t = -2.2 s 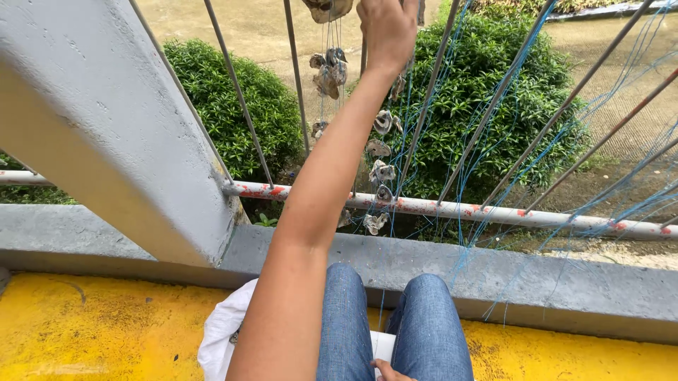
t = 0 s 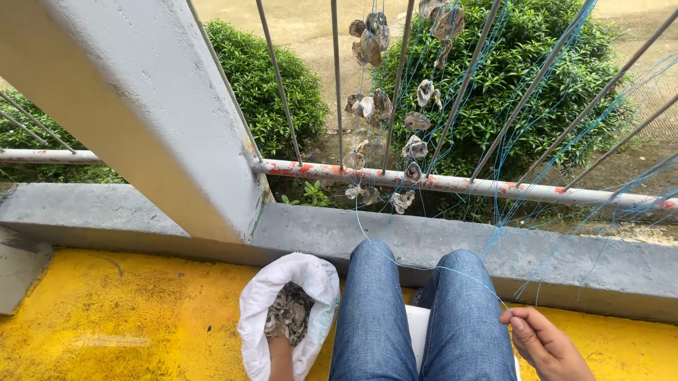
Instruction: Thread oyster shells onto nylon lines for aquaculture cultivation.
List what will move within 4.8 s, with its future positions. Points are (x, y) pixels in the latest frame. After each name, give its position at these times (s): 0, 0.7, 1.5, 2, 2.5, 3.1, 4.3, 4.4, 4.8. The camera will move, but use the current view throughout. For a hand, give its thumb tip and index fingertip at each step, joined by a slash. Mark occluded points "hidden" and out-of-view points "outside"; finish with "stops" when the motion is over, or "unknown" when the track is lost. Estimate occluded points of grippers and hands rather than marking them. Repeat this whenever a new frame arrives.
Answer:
gray-brown oyster shell: hidden (324, 263) (413, 219) (417, 225) (410, 226) (419, 255) (416, 126) (423, 84) (436, 48)
blue nylon line: (445, 269) (444, 229) (473, 213) (473, 203) (476, 249) (449, 242) hidden hidden hidden
left hand: (290, 377)/(285, 366) (310, 263)/(316, 253) (381, 215)/(417, 218) (399, 218)/(409, 207) (392, 215)/(406, 218) (420, 247)/(424, 234) (425, 126)/(414, 117) (432, 83)/(420, 71) (441, 44)/(434, 36)
right hand: (516, 321)/(504, 320) (514, 300)/(505, 288) (444, 218)/(444, 212) (447, 208)/(448, 203) (436, 239)/(442, 233) (439, 245)/(434, 244) unknown

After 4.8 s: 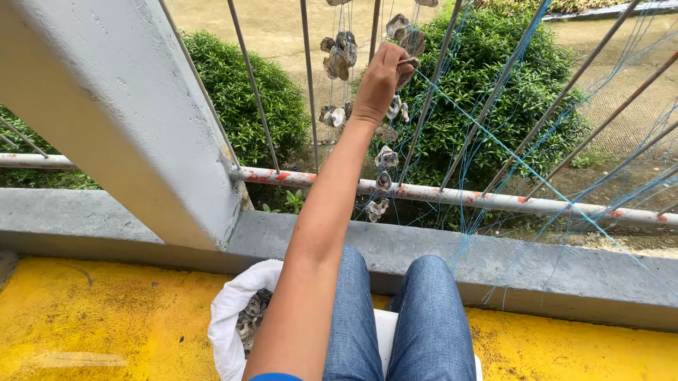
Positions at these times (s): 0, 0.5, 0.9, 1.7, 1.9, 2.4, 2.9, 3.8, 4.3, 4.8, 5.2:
gray-brown oyster shell: (406, 68) (415, 68) (412, 69) (415, 66) (410, 65) (409, 68) (418, 70) (422, 69) (419, 71) (393, 73) (393, 73)
blue nylon line: hidden hidden (455, 52) (430, 40) (441, 40) (413, 173) (416, 198) (411, 200) (416, 208) (397, 226) (406, 293)
left hand: (410, 64)/(403, 56) (415, 56)/(413, 52) (414, 60)/(414, 55) (417, 60)/(414, 50) (413, 59)/(410, 56) (410, 57)/(406, 51) (417, 60)/(424, 51) (418, 52)/(421, 51) (416, 56)/(419, 51) (397, 179)/(403, 179) (359, 251)/(366, 254)

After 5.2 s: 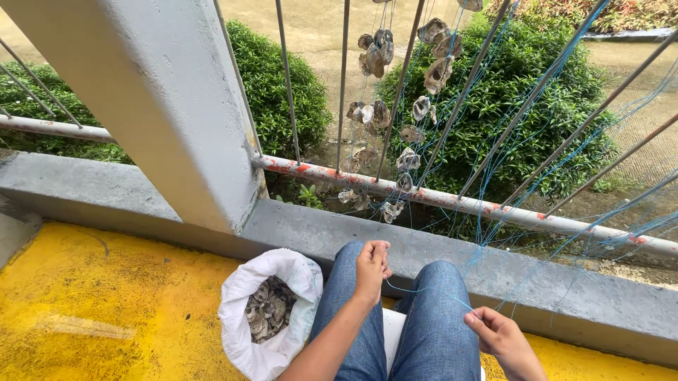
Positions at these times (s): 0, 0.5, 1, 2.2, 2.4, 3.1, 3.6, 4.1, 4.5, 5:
white oyster shell: hidden hidden hidden hidden hidden (305, 267) (374, 226) (390, 235) (394, 265) (394, 283)
blue nylon line: (424, 290) (441, 278) (432, 274) (443, 275) (442, 274) (432, 253) (442, 237) (432, 237) (412, 244) (366, 226)
left hand: (382, 244)/(388, 248) (328, 250)/(328, 244) (286, 332)/(284, 331) (258, 323)/(257, 323) (260, 323)/(258, 321) (299, 266)/(298, 261) (362, 231)/(363, 223) (384, 254)/(373, 242) (382, 253)/(394, 256) (396, 271)/(393, 257)
right hand: (475, 315)/(469, 324) (481, 323)/(471, 323) (469, 323)/(459, 324) (478, 323)/(464, 323) (476, 321)/(463, 322) (466, 298)/(456, 293) (426, 236)/(430, 230) (415, 237)/(418, 231) (409, 253)/(403, 247) (417, 283)/(425, 294)

